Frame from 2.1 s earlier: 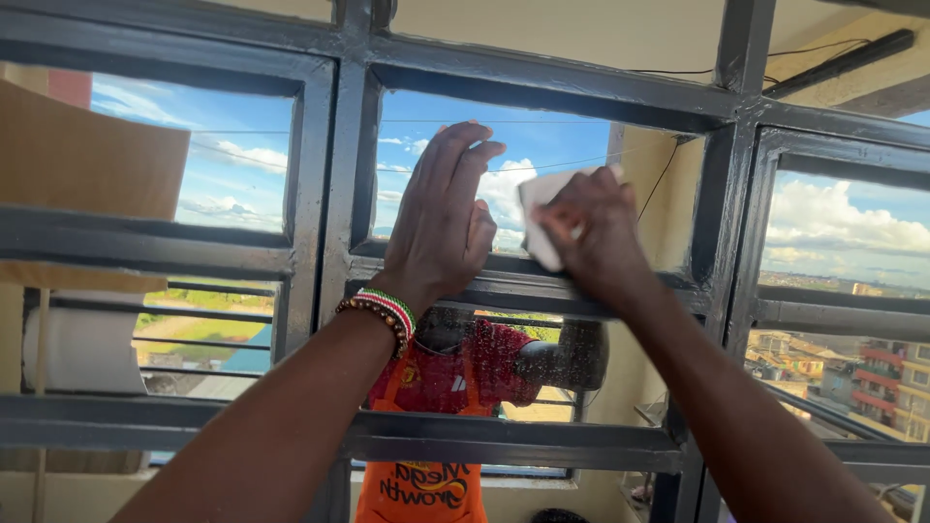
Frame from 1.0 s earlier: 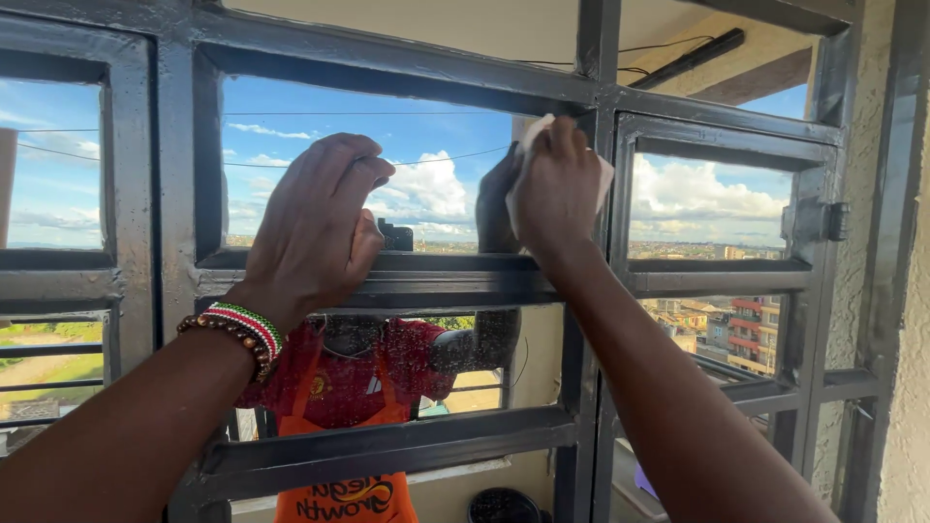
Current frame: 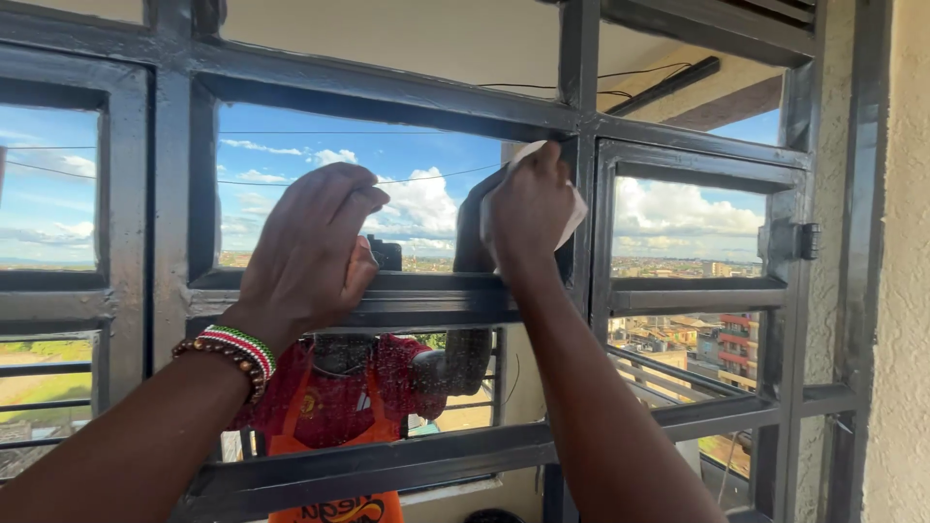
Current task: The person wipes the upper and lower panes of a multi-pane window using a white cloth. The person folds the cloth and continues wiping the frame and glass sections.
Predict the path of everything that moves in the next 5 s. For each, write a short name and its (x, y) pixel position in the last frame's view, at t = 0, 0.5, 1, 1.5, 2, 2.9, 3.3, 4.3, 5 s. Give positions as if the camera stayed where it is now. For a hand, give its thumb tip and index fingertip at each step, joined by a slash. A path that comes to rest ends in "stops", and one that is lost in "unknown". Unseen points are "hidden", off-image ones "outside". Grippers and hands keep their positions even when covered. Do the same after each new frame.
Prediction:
white cloth: (538, 196) (449, 250) (452, 246) (447, 244) (548, 227) (510, 220) (543, 190) (506, 203) (489, 174)
right hand: (519, 179)/(525, 174) (436, 270)/(434, 248) (440, 267)/(440, 256) (433, 273)/(435, 260) (529, 248)/(533, 247) (521, 222)/(523, 221) (524, 224)/(526, 194) (518, 221)/(511, 201) (504, 188)/(491, 169)

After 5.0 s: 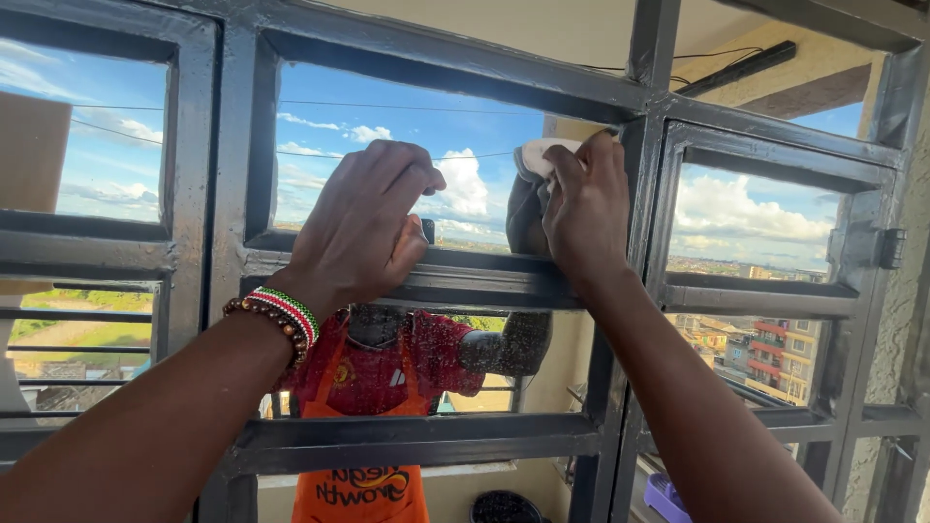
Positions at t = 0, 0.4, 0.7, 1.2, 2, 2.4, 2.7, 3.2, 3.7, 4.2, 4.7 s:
white cloth: (548, 155) (541, 158) (536, 181) (539, 150) (495, 202) (516, 167) (528, 183) (447, 162) (573, 230) (462, 138) (508, 191)
left hand: (413, 231)/(434, 191) (414, 231)/(438, 196) (418, 230)/(437, 203) (418, 228)/(440, 198) (508, 236)/(495, 191) (538, 220)/(545, 169) (547, 227)/(549, 198) (464, 199)/(456, 180) (557, 244)/(564, 239) (466, 199)/(492, 139) (531, 236)/(547, 204)
right hand: (562, 171)/(551, 150) (547, 186)/(542, 165) (547, 174)/(539, 178) (543, 169)/(560, 142) (616, 149)/(593, 113) (580, 128)/(588, 87) (600, 119)/(596, 82) (605, 127)/(606, 101) (612, 126)/(600, 107) (518, 158)/(549, 86) (512, 154)/(539, 87)

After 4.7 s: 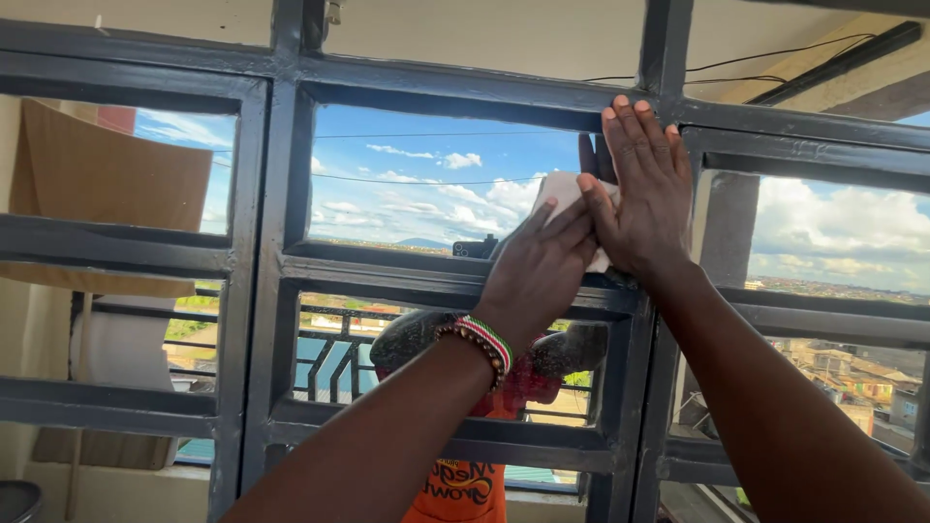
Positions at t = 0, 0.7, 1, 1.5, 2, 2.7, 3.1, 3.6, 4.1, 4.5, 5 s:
white cloth: (573, 211) (429, 156) (524, 186) (399, 209) (540, 247) (529, 210) (541, 206) (625, 189) (548, 169) (427, 171) (479, 237)
left hand: (593, 255)/(612, 225) (433, 205)/(446, 146) (502, 222)/(546, 188) (398, 259)/(416, 207) (559, 292)/(564, 250) (529, 259)/(562, 206) (388, 165)/(414, 144) (360, 191)/(367, 157) (358, 186)/(372, 149) (360, 181)/(368, 143) (423, 253)/(431, 201)
right hand: (575, 176)/(607, 113) (554, 146)/(603, 96) (564, 126)/(610, 112) (562, 129)/(619, 111) (566, 143)/(601, 125) (574, 167)/(582, 134) (471, 232)/(535, 176) (599, 189)/(622, 174) (535, 184)/(542, 160) (392, 179)/(386, 173) (455, 244)/(452, 238)

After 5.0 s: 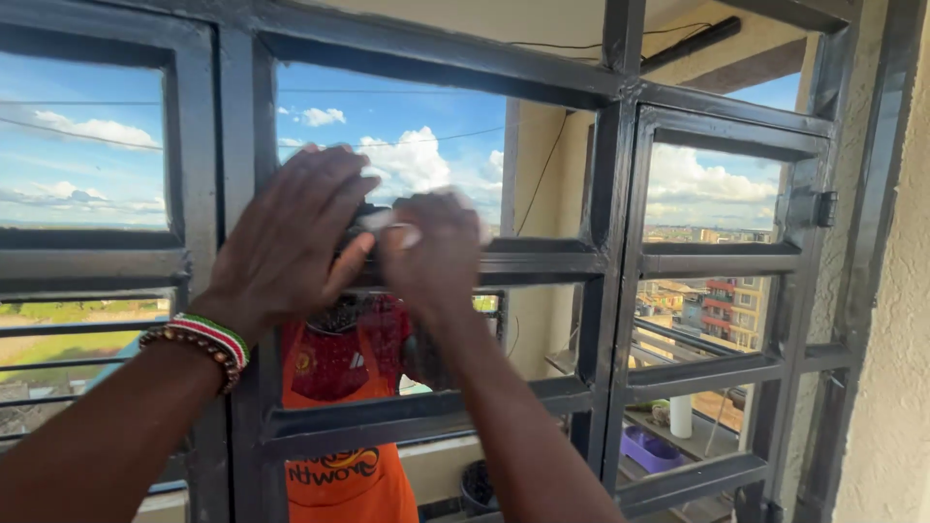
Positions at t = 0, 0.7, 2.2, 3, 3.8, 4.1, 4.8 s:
white cloth: (424, 215) (584, 178) (479, 169) (558, 129) (548, 176) (549, 131) (535, 184)
left hand: (374, 240)/(377, 180) (365, 230)/(366, 176) (358, 230)/(379, 167) (588, 191)/(595, 146) (591, 233)/(591, 193) (579, 190)/(584, 143) (575, 239)/(573, 200)
right hand: (400, 225)/(393, 219) (554, 204)/(563, 169) (429, 212)/(448, 148) (605, 148)/(618, 114) (596, 146)/(616, 97) (593, 146)/(609, 98) (565, 160)/(571, 108)

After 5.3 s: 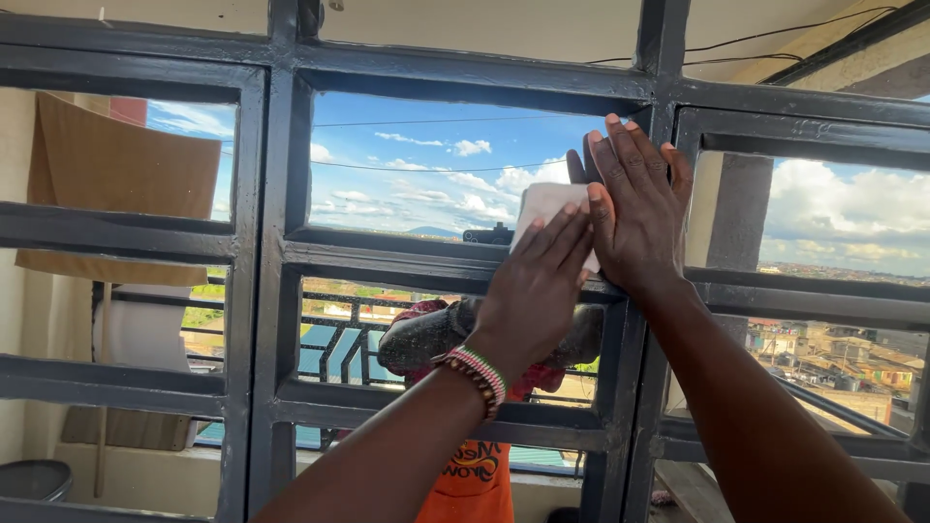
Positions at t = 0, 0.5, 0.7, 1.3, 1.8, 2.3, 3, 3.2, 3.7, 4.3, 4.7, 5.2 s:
white cloth: (554, 215) (549, 218) (489, 126) (423, 138) (397, 151) (490, 201) (459, 423) (439, 521) outside outside outside outside
left hand: (589, 271)/(597, 228) (569, 276)/(577, 232) (518, 170)/(510, 130) (459, 151)/(442, 137) (398, 181)/(422, 121) (513, 245)/(526, 193) (419, 407)/(432, 377) (401, 491)/(418, 477) outside outside outside outside
right hand: (588, 184)/(594, 132) (586, 186)/(601, 137) (584, 187)/(600, 142) (588, 186)/(602, 146) (602, 183)/(601, 157) (603, 197)/(609, 168) (495, 414)/(482, 396) (458, 520)/(457, 500) outside outside outside outside

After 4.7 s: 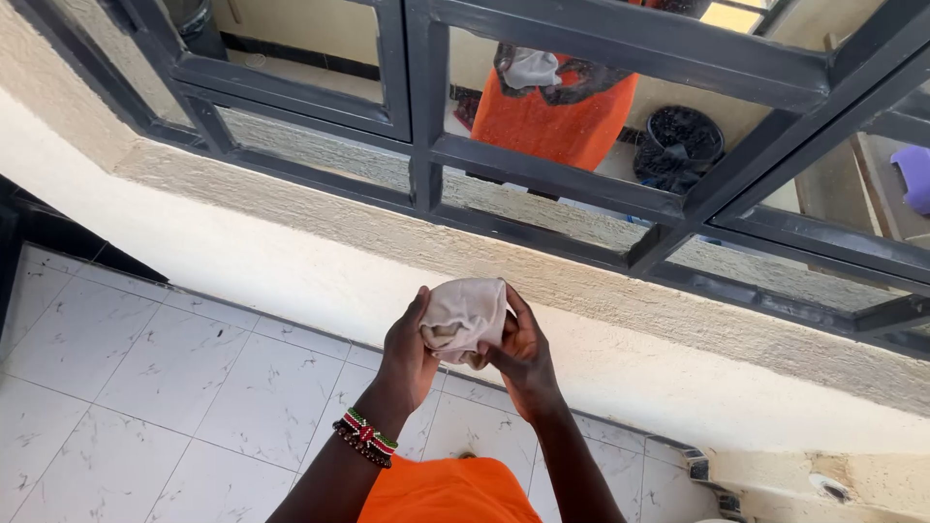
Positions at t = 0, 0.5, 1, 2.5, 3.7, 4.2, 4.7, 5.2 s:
white cloth: (465, 320) (477, 311) (443, 295) (455, 317) (449, 322) (435, 301) (443, 308) (465, 320)
left hand: (428, 290)/(450, 295) (445, 300)/(459, 287) (429, 309)/(433, 307) (430, 311)/(426, 312) (457, 338)/(444, 314) (453, 338)/(436, 291) (425, 322)/(435, 299) (432, 341)/(442, 299)
right hand: (477, 347)/(501, 285) (495, 324)/(508, 325) (450, 334)/(437, 313) (465, 321)/(467, 306) (477, 307)/(474, 326) (448, 335)/(479, 288) (453, 328)/(460, 325) (486, 351)/(494, 361)

